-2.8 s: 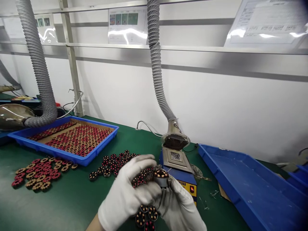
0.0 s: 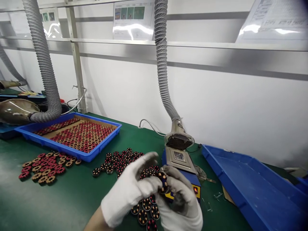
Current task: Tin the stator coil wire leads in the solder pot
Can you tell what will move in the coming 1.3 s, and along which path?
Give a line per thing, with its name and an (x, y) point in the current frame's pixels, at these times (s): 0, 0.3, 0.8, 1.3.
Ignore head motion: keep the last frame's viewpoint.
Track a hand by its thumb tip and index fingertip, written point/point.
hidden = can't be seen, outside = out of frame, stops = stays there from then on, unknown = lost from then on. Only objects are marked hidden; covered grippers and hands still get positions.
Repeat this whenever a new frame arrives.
left hand: (157, 177)/(158, 158) (146, 166)/(147, 164) (153, 174)/(150, 162) (154, 174)/(155, 160)
right hand: (158, 188)/(171, 180) (157, 184)/(174, 184) (158, 188)/(173, 187) (154, 188)/(164, 183)

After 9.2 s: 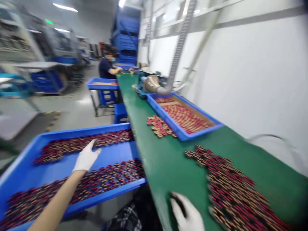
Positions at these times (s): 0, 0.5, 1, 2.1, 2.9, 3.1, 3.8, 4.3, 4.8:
left hand: (102, 148)/(97, 141) (215, 183)/(220, 183) unknown
right hand: (174, 205)/(171, 197) outside unknown

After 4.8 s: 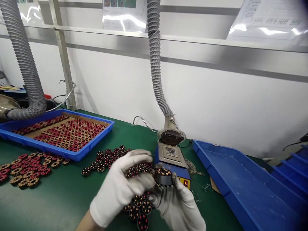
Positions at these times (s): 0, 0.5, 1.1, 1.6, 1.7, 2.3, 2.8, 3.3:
round black stator with copper coils: (164, 176) (162, 179) (165, 185) (163, 179) (159, 182) (161, 182) (155, 185) (155, 184)
left hand: (149, 177)/(154, 163) (143, 169)/(149, 163) (148, 177)/(154, 169) (146, 173)/(149, 157) (162, 181)/(164, 162) (151, 172)/(151, 164) (147, 163)/(145, 155) (145, 163)/(146, 153)
right hand: (173, 178)/(164, 170) (172, 182)/(163, 169) (175, 188)/(167, 171) (158, 184)/(175, 177) (153, 189)/(165, 185) (154, 186)/(168, 186) (150, 191)/(162, 188) (149, 191)/(161, 187)

